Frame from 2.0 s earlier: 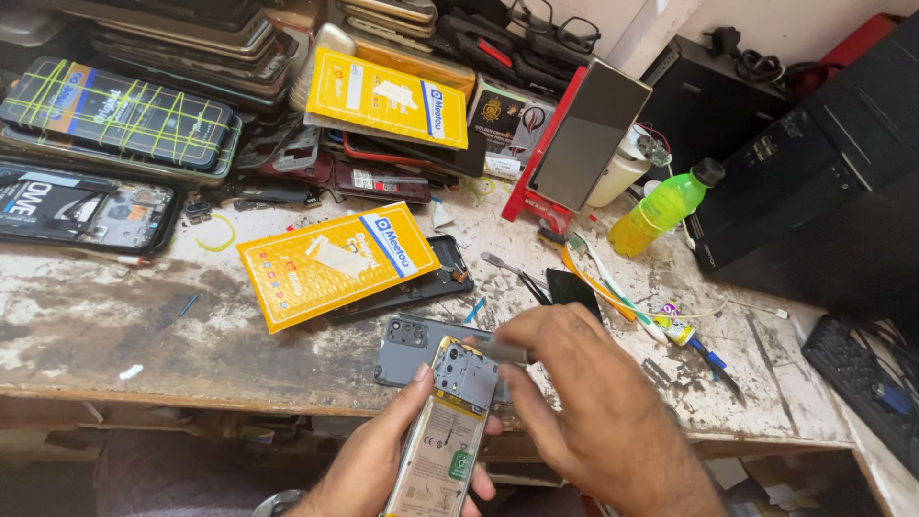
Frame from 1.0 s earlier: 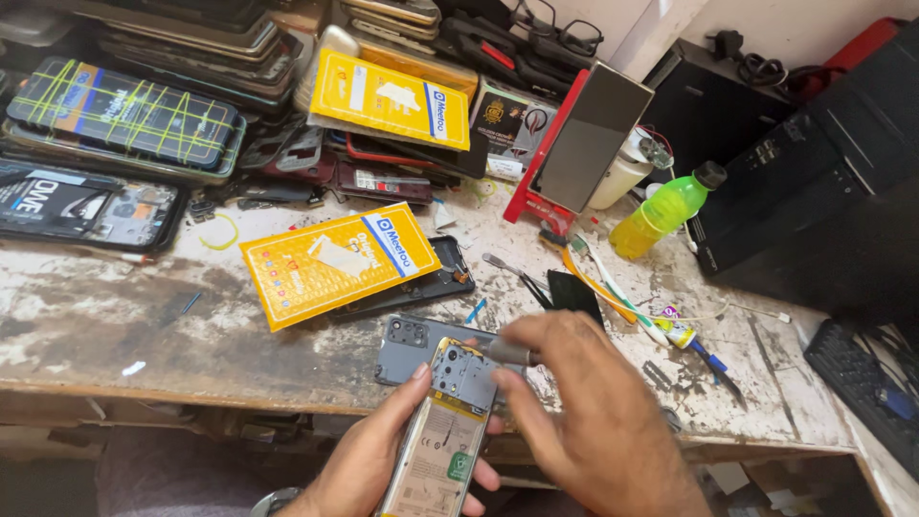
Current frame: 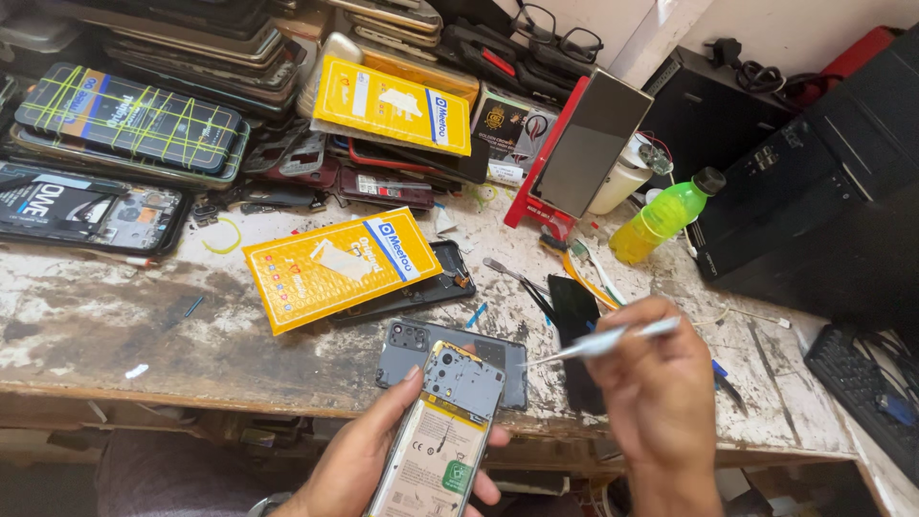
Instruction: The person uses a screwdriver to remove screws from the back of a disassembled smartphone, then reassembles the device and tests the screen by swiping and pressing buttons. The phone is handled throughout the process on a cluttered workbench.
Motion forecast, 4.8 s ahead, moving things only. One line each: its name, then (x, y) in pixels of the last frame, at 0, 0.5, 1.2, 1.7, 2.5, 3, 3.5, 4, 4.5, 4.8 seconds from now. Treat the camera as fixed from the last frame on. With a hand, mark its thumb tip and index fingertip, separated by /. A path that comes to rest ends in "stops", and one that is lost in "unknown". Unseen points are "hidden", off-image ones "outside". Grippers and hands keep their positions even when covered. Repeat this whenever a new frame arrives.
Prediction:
opened smartphone with exposed battery: (439, 442) (444, 451) (616, 469) (554, 448) (440, 409) (437, 396) (436, 398) (433, 399) stops
silver precision screwdriver: (600, 343) (490, 375) (633, 466) (618, 421) (587, 329) (527, 326) (516, 322) (510, 323) (505, 313) (502, 313)
left hand: (413, 374)/(487, 386) (424, 386)/(479, 395) (496, 389)/(538, 402) (500, 388)/(546, 407) (411, 342)/(474, 343) (415, 330)/(483, 365) (412, 333)/(466, 338) (416, 330)/(474, 343) stops
right hand: (621, 315)/(613, 310) (478, 374)/(466, 352) (653, 481)/(640, 446) (626, 422)/(618, 414) (598, 333)/(615, 294) (514, 344)/(547, 316) (504, 338)/(536, 314) (495, 342)/(510, 306) (513, 330)/(518, 301) (503, 333)/(517, 297)

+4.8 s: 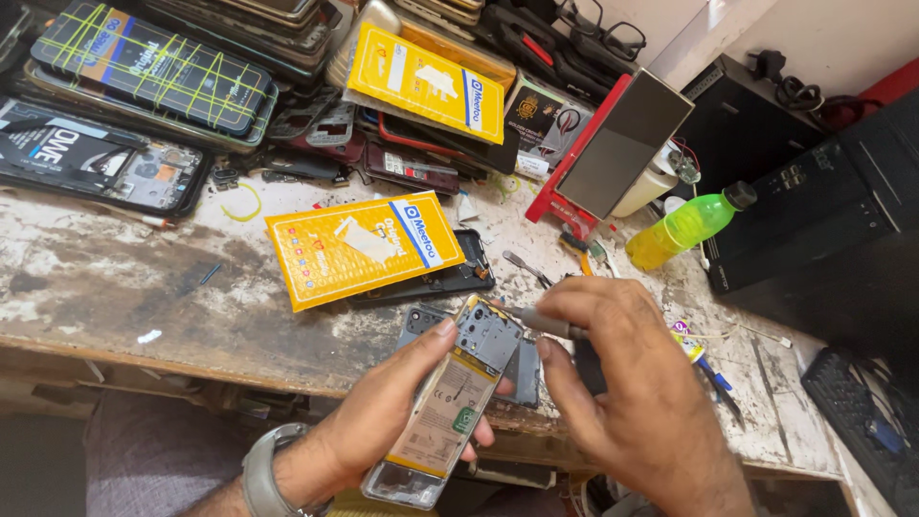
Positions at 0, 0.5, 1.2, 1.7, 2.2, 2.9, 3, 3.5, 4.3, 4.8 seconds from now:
silver precision screwdriver: (540, 322) (542, 327) (564, 313) (532, 320) (510, 326) (546, 311) (557, 297) (601, 309) (547, 323) (551, 330)
left hand: (441, 325)/(495, 351) (442, 322)/(497, 347) (436, 320)/(498, 347) (441, 323)/(498, 356) (452, 330)/(494, 346) (448, 328)/(495, 362) (440, 325)/(498, 369) (446, 322)/(511, 385) (440, 320)/(500, 358) (439, 321)/(499, 355)
right hand: (539, 343)/(556, 307) (532, 349)/(554, 310) (564, 332)/(583, 311) (507, 310)/(505, 297) (513, 333)/(498, 300) (515, 313)/(508, 302) (531, 302)/(517, 296) (597, 318)/(630, 272) (537, 329)/(561, 311) (532, 336)/(550, 311)

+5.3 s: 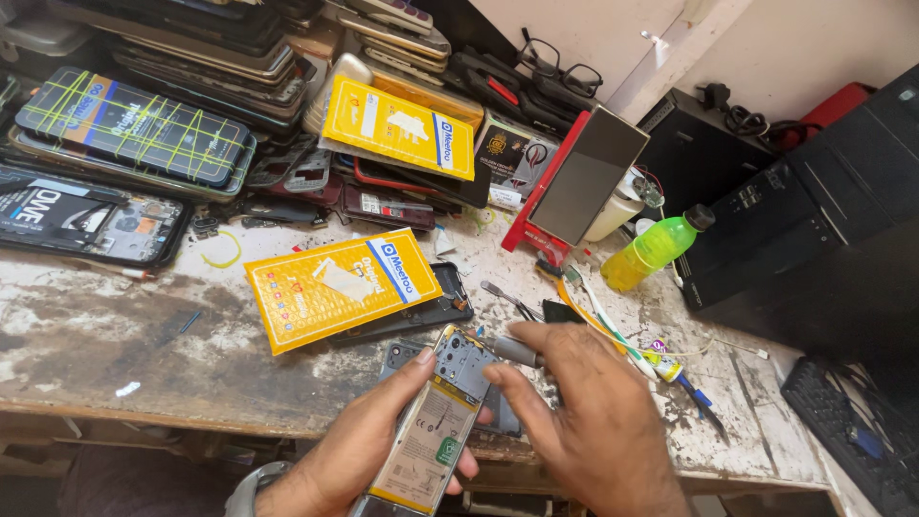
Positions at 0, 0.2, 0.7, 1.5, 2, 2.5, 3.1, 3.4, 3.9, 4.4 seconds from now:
opened smartphone with exposed battery: (432, 429) (432, 428) (432, 429) (429, 432) (437, 439) (436, 445) (430, 452) (427, 449) (422, 450) (420, 453)
silver precision screwdriver: (517, 352) (512, 349) (500, 350) (551, 336) (544, 377) (528, 417) (518, 422) (513, 422) stops
left hand: (418, 354)/(476, 388) (421, 353)/(477, 387) (418, 351)/(478, 394) (415, 354)/(482, 387) (421, 370)/(450, 387) (436, 362)/(438, 372) (422, 368)/(419, 374) (417, 372)/(416, 371) (420, 365)/(410, 380) (413, 372)/(414, 374)
right hand: (502, 367)/(516, 332) (509, 368)/(521, 331) (509, 371)/(509, 345) (546, 342)/(559, 325) (515, 378)/(505, 361) (485, 406)/(481, 382) (474, 410)/(473, 391) (471, 408)/(472, 392) (465, 411)/(466, 391) (465, 412)/(466, 395)

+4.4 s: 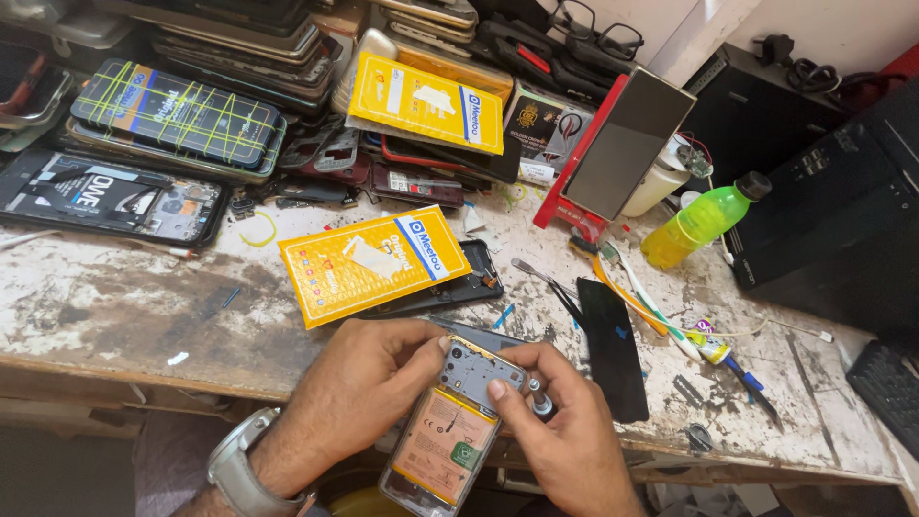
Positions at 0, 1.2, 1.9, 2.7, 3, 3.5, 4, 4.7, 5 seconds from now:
silver precision screwdriver: (540, 401) (538, 398) (533, 399) (533, 397) (532, 397) (534, 394) (546, 380) (505, 340) (509, 344)
left hand: (441, 348)/(443, 350) (435, 348)/(446, 341) (439, 346)/(440, 343) (434, 355)/(444, 336) (431, 355)/(443, 339) (427, 353)/(446, 339) (473, 396)/(474, 374) (478, 394)/(455, 383) (477, 398)/(458, 384)
right hand: (494, 388)/(496, 372) (489, 387)/(492, 368) (486, 389)/(490, 372) (488, 388)/(491, 370) (487, 387)/(489, 369) (488, 386)/(491, 368) (505, 372)/(504, 352) (499, 348)/(489, 326) (498, 348)/(491, 331)

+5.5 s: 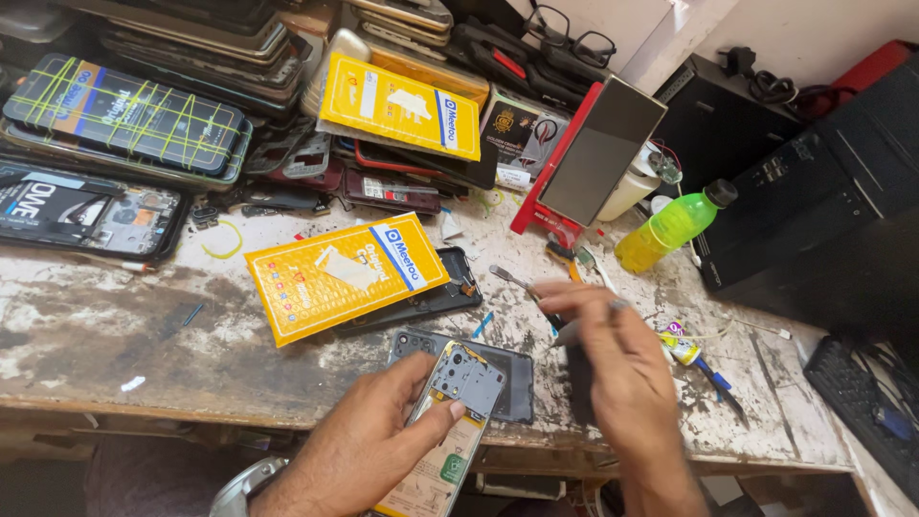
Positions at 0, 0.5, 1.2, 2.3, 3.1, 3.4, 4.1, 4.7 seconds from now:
silver precision screwdriver: (582, 326) (527, 363) (513, 359) (500, 359) (477, 357) (458, 369) (446, 385) (480, 374)
left hand: (460, 409)/(440, 399) (454, 405)/(447, 358) (453, 404)/(441, 356) (456, 405)/(444, 364) (452, 406)/(441, 364) (450, 405)/(440, 360) (438, 410)/(423, 378) (449, 407)/(428, 376)
right hand: (589, 308)/(548, 314) (522, 375)/(550, 341) (500, 368)/(521, 345) (517, 387)/(516, 364) (471, 366)/(465, 337) (466, 378)/(463, 345) (468, 383)/(464, 357) (465, 371)/(465, 343)

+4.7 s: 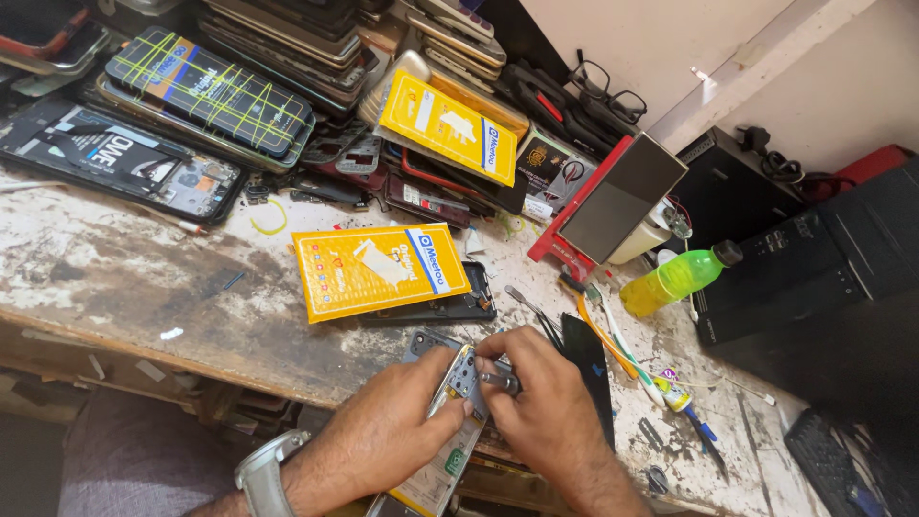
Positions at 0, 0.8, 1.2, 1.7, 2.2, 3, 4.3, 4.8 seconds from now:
opened smartphone with exposed battery: (444, 437) (449, 436) (446, 436) (442, 389) (453, 385) (476, 268) (491, 284) (481, 296)
silver precision screwdriver: (498, 381) (488, 383) (519, 370) (592, 410) (523, 434) (631, 420) (546, 393) (558, 399)
left hand: (464, 408)/(446, 377) (463, 410)/(453, 374) (464, 409)/(454, 374) (447, 350)/(442, 313) (427, 314)/(470, 303) (423, 226)/(516, 256) (456, 253)/(518, 271) (451, 257)/(510, 285)
right hand: (484, 376)/(488, 350) (495, 389)/(486, 361) (498, 369)/(499, 356) (564, 406)/(541, 399) (493, 422)/(482, 412) (621, 403)/(591, 393) (534, 394)/(553, 381) (552, 400)/(563, 365)

